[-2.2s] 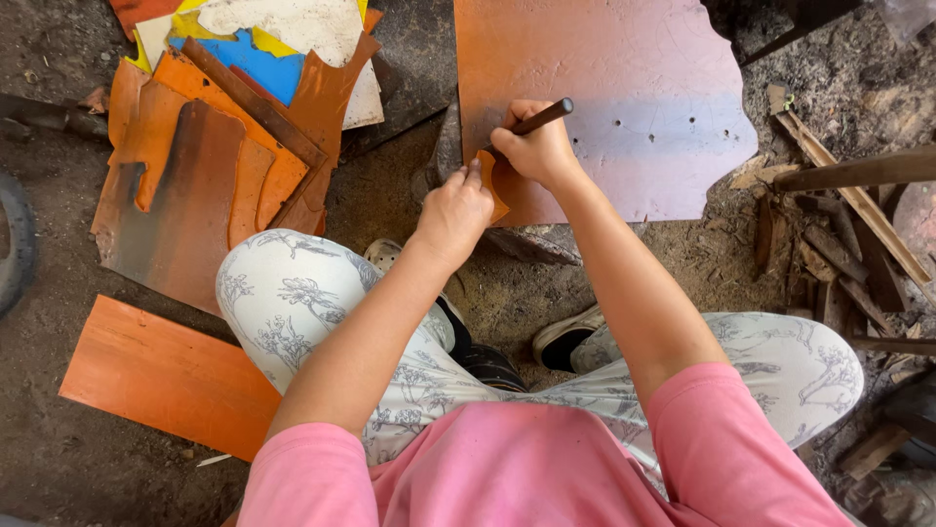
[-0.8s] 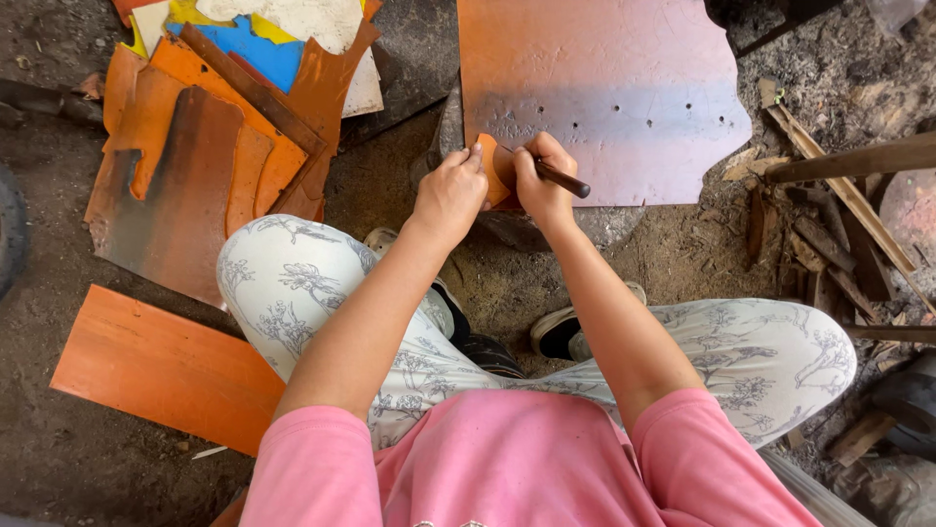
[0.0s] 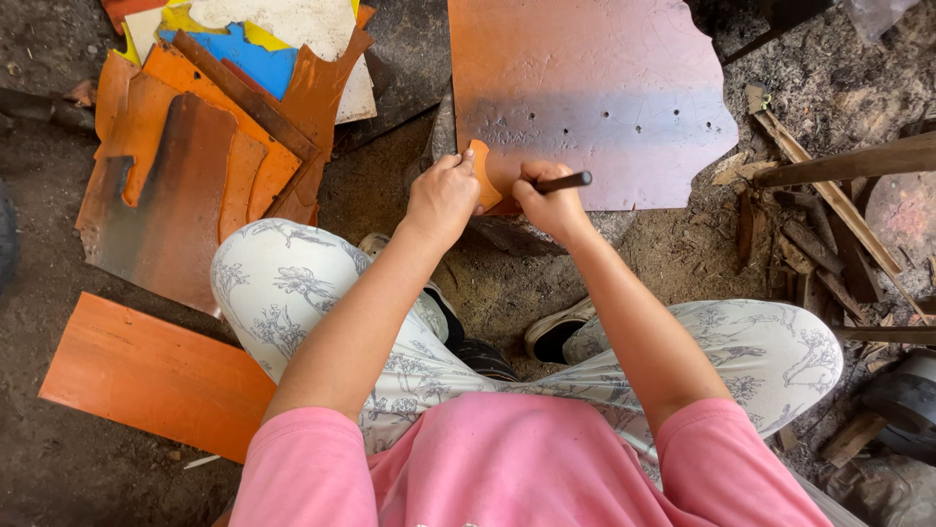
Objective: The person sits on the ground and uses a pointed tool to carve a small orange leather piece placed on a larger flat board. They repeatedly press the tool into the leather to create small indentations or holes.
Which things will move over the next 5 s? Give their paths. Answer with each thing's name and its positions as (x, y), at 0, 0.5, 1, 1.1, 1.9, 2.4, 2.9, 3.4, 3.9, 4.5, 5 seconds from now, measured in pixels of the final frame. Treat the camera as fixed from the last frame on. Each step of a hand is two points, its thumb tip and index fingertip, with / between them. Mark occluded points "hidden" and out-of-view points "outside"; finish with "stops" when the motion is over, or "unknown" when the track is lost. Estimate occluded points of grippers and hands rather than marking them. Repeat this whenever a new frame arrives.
awl with dark wooden handle: (556, 183) (542, 220) (583, 205) (639, 210) (578, 191) (530, 175) (433, 222) (330, 272) (753, 123) (658, 140) (557, 192)
black face mask: hidden hidden hidden hidden hidden hidden hidden (366, 364) (676, 172) (599, 179) (525, 230)
left hand: (475, 213)/(467, 179) (474, 213)/(465, 158) (473, 213)/(464, 162) (475, 212)/(466, 163) (489, 206)/(478, 179) (474, 213)/(467, 188) (464, 215)/(461, 176) (463, 215)/(459, 177) (470, 212)/(465, 173) (469, 213)/(463, 180) (475, 210)/(465, 158)
right hand: (521, 183)/(528, 194) (503, 211)/(510, 217) (541, 190)/(545, 201) (571, 196)/(571, 198) unknown

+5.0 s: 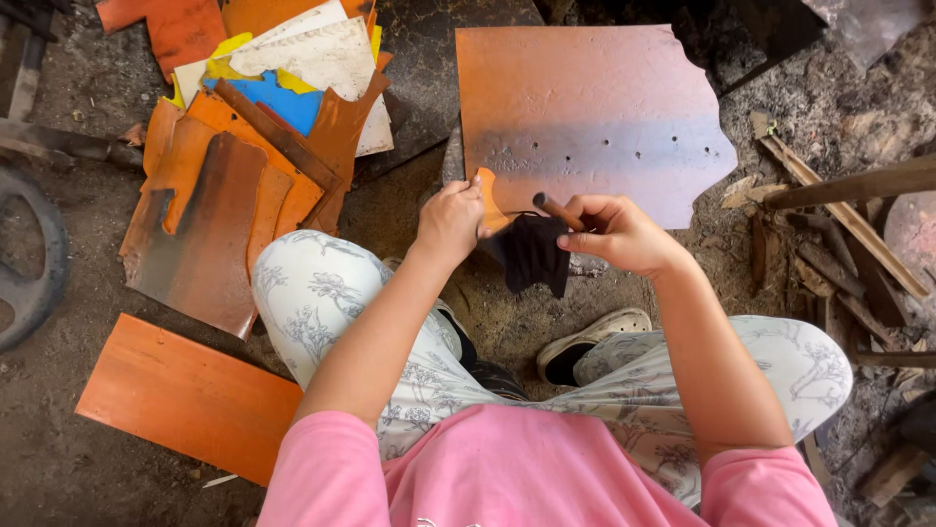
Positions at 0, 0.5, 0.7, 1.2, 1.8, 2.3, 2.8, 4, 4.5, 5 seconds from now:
awl with dark wooden handle: (562, 214) (443, 54) (428, 63) (423, 386) (479, 309) (575, 195) (558, 198) (555, 182) (553, 233) (605, 214)
small curved orange leather piece: (490, 202) (496, 214) (499, 219) (495, 203) stops
black face mask: (534, 252) (448, 133) (437, 144) (493, 422) (499, 384) (502, 343) stops
left hand: (485, 233)/(475, 184) (492, 233)/(483, 205) (493, 230)/(479, 219) (489, 234)/(482, 199) (486, 232)/(475, 181) (485, 234)/(478, 185) (486, 236)/(480, 192) (486, 230)/(477, 178) stops
right hand: (561, 241)/(576, 234) (430, 107)/(428, 96) (417, 117)/(413, 105) (474, 395)/(460, 382) (492, 331)/(502, 320) (531, 175)/(542, 178) (520, 182)/(528, 189) (529, 212)/(538, 214) (516, 232)/(524, 234) (566, 199)/(568, 202)

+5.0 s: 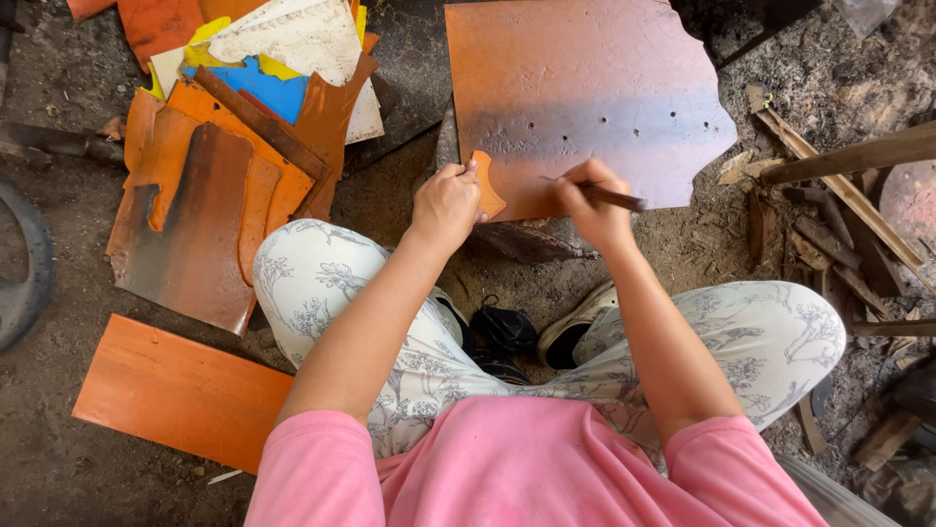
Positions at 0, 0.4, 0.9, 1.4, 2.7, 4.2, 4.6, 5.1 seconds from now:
awl with dark wooden handle: (603, 195) (557, 192) (523, 175) (522, 169) (509, 195) (522, 232) (539, 227) (526, 313)
left hand: (481, 218)/(470, 163) (478, 220)/(472, 185) (485, 222)/(480, 126) (485, 221)/(476, 152) (483, 220)/(489, 163) (474, 192)/(482, 169) stops
right hand: (563, 181)/(565, 184) (514, 179)/(524, 180) (490, 163)/(500, 165) (488, 157)/(497, 163) (481, 189)/(490, 188) (492, 226)/(501, 225) (505, 222)/(511, 220) (498, 321)/(503, 328)

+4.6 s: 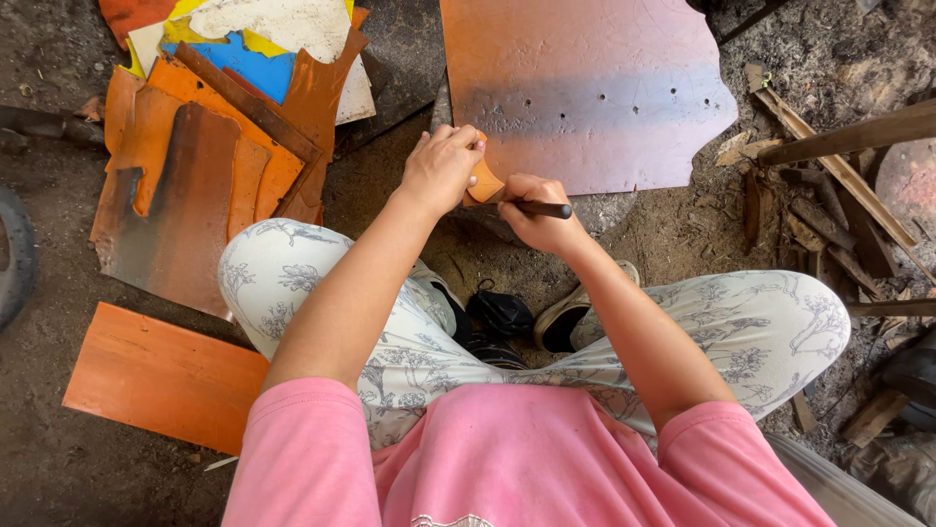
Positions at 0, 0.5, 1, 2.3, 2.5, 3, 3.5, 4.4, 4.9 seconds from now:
awl with dark wooden handle: (537, 208) (523, 297) hidden (533, 178) (496, 192) (556, 174) (546, 178) (527, 190) (574, 153)
small curved orange leather piece: (484, 173) (483, 175) (480, 182) (478, 166) (477, 164) (551, 133) (523, 160) (507, 168) (516, 174)
black face mask: (500, 312) (500, 312) (487, 295) hidden hidden hidden hidden hidden hidden
left hand: (470, 178)/(481, 148) (473, 180)/(480, 151) (470, 187)/(475, 154) (459, 153)/(439, 127) (438, 158)/(421, 150) (448, 142)/(436, 127) (461, 151)/(455, 136) (452, 133)/(449, 119) (516, 217)/(529, 171)
right hand: (502, 203)/(508, 201) (495, 305)/(500, 312) (513, 315)/(498, 298) (504, 152)/(514, 151) (475, 189)/(497, 169) (562, 158)/(567, 147) (520, 173)/(552, 161) (504, 184)/(526, 170) (560, 136)/(578, 140)

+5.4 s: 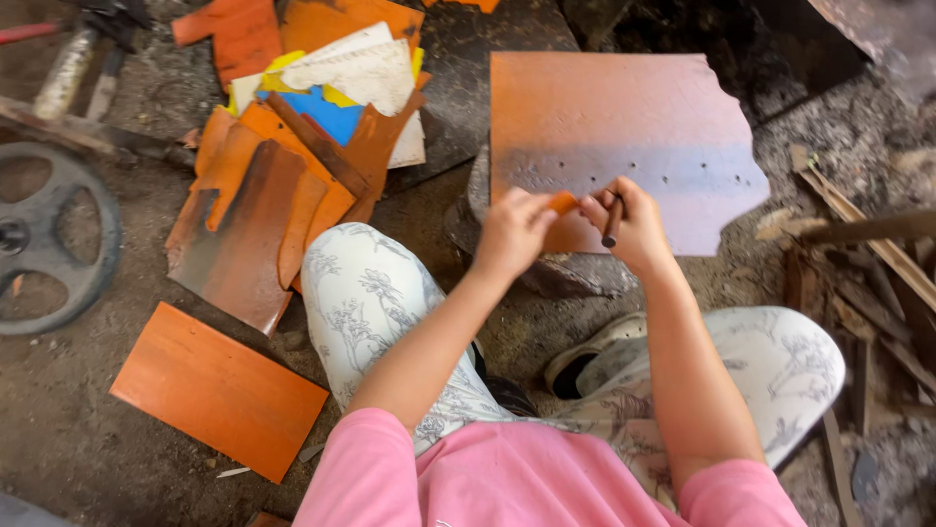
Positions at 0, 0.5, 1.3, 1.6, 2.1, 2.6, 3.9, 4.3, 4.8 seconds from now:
awl with dark wooden handle: (613, 220) (591, 231) (562, 243) (575, 242) (570, 244) (639, 215) (579, 166) (578, 165) (592, 171)
small curved orange leather piece: (562, 203) (549, 207) (538, 212) stops
left hand: (550, 215)/(555, 201) (520, 185)/(512, 166) (529, 237)/(530, 192) (526, 232)/(529, 192) (521, 231)/(524, 191) (512, 210)/(512, 180) (524, 226)/(525, 223) (537, 250)/(530, 207) (538, 248)/(531, 204)
right hand: (585, 200)/(604, 205) (559, 222)/(580, 221) (547, 237)/(567, 224) (555, 241)/(576, 227) (550, 241)/(568, 227) (618, 184)/(614, 188) (547, 175)/(557, 175) stops

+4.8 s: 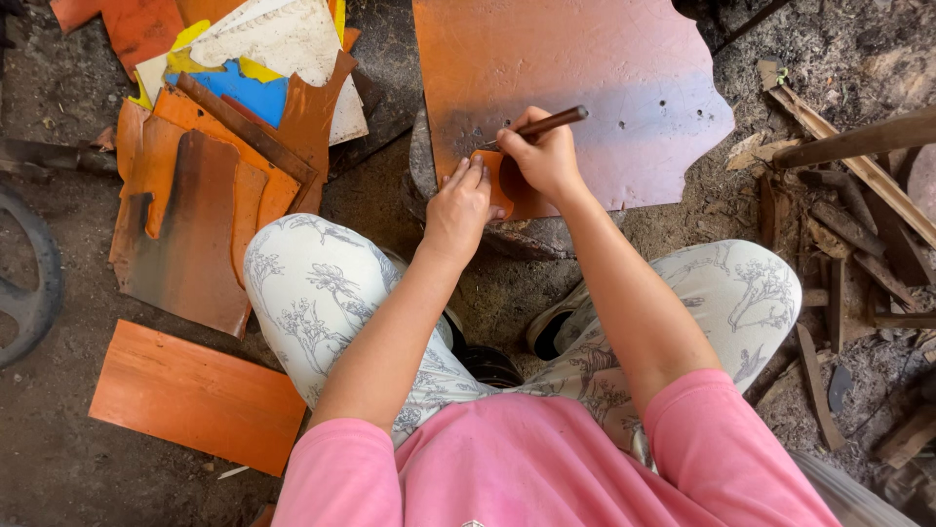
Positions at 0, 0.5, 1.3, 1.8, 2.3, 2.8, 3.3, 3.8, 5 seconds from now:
awl with dark wooden handle: (546, 124) (542, 122) (530, 123) (562, 139) (537, 190) (562, 196) (543, 255) (541, 257) (545, 221)
left hand: (499, 215)/(485, 169) (498, 214)/(486, 172) (495, 216)/(484, 187) (496, 209)/(485, 172) (484, 190)/(484, 170) (497, 210)/(485, 169) (501, 205)/(488, 169) (476, 165)/(478, 166) (477, 170)/(485, 166)
right hand: (501, 134)/(510, 139) (501, 132)/(514, 141) (499, 134)/(510, 138) (528, 141)/(534, 147) (511, 175)/(522, 179) (531, 192)/(536, 195) (521, 220)/(526, 233) (506, 227)/(516, 231) (514, 207)/(522, 214)

